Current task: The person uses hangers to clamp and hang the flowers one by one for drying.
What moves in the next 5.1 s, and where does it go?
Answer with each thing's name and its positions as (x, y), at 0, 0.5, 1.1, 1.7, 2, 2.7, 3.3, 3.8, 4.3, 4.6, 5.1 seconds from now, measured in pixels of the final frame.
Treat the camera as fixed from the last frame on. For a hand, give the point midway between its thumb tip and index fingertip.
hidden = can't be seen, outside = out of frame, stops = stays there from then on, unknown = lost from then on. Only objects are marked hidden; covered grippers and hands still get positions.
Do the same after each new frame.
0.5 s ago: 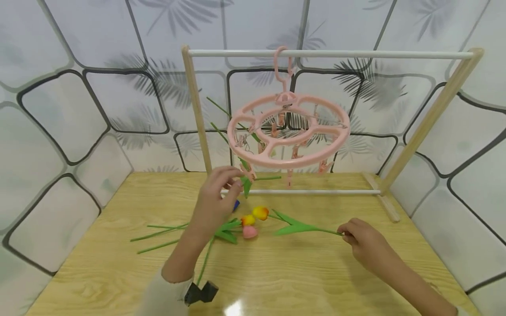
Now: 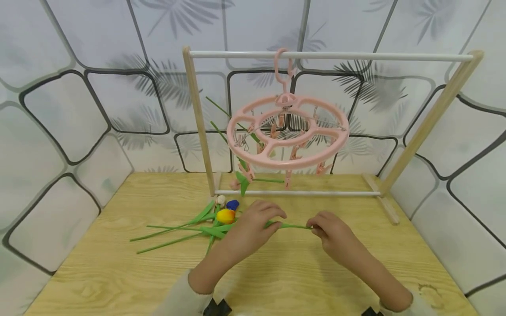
yellow-orange tulip: (271, 224) (273, 222) (275, 223) (275, 217) (278, 217) (282, 218) (288, 213) (291, 213) (301, 207) (309, 203) (314, 199)
left hand: (284, 223) (281, 224) (281, 223) (281, 213) (283, 211) (284, 210) (286, 211) (289, 212) (277, 203) (260, 187) (273, 166)
right hand: (309, 230) (296, 222) (294, 219) (306, 215) (296, 214) (284, 216) (290, 209) (290, 209) (300, 203) (309, 197) (314, 193)

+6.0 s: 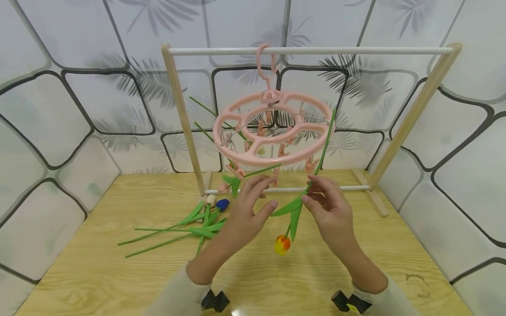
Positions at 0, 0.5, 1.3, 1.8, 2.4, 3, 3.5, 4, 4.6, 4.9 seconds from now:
yellow-orange tulip: (304, 194) (303, 194) (297, 196) (293, 196) (293, 194) stops
left hand: (277, 190) (284, 179) (286, 177) (280, 175) (280, 175) (279, 179) stops
right hand: (304, 188) (303, 189) (296, 192) (291, 193) (293, 191) (293, 190) stops

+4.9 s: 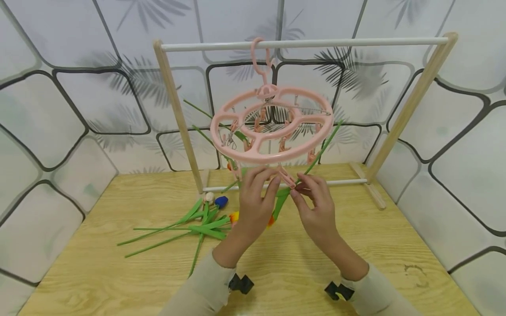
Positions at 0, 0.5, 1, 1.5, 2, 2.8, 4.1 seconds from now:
yellow-orange tulip: (293, 188) (289, 186) (286, 185) (269, 190) stops
left hand: (278, 176) (281, 169) (288, 187) (253, 216) (221, 229) (182, 239) (184, 238)
right hand: (294, 185) (292, 185) (300, 184) (345, 159) (337, 140) (316, 140) (305, 149)

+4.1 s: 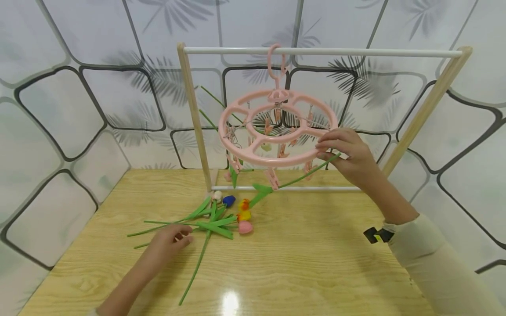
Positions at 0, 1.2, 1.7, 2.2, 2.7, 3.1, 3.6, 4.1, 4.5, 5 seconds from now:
pink tulip: (198, 225) (199, 224) (199, 225) (202, 225) (222, 227) (239, 227) (263, 220) (276, 214) stops
left hand: (192, 233) (179, 225) (179, 226) (182, 227) (201, 231) (218, 230) (238, 224) (252, 218) (257, 213) (267, 215)
right hand: (316, 152) (315, 152) (314, 152) (309, 155) (301, 158) (288, 161) (282, 164) (302, 178) (276, 203) (272, 214)

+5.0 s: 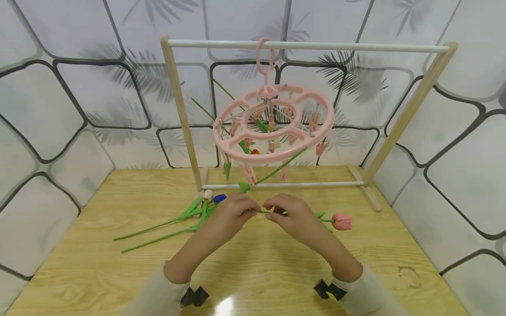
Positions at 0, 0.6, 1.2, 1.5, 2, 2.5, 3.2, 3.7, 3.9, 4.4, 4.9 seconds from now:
pink tulip: (270, 212) (270, 212) (273, 214) (283, 219) (283, 215) (280, 211) (277, 208) (268, 203) (262, 200) (257, 197) (258, 203)
left hand: (259, 213) (260, 213) (260, 215) (262, 214) (269, 214) (275, 218) (274, 216) (266, 209) (260, 203) (255, 201) (255, 209)
right hand: (264, 213) (264, 214) (270, 214) (276, 207) (282, 198) (286, 193) (285, 190) (276, 196) (274, 197) (281, 192) (293, 170)

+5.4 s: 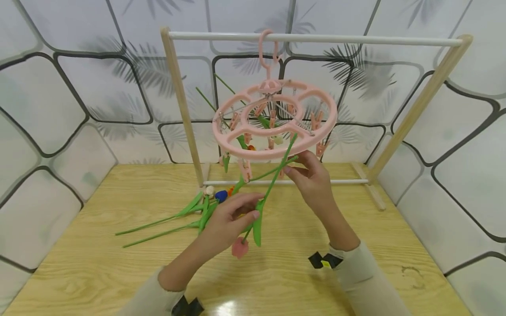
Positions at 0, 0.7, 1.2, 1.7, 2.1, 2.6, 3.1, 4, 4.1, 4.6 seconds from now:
pink tulip: (263, 200) (268, 193) (270, 187) (280, 181) (280, 181) (280, 177) (284, 191) (286, 196) stops
left hand: (262, 204) (267, 195) (269, 189) (279, 183) (281, 183) (280, 179) (281, 188) (283, 197) (284, 198) (287, 192)
right hand: (286, 160) (281, 163) (283, 164) (288, 162) (294, 157) (297, 154) (299, 158) (291, 160) stops

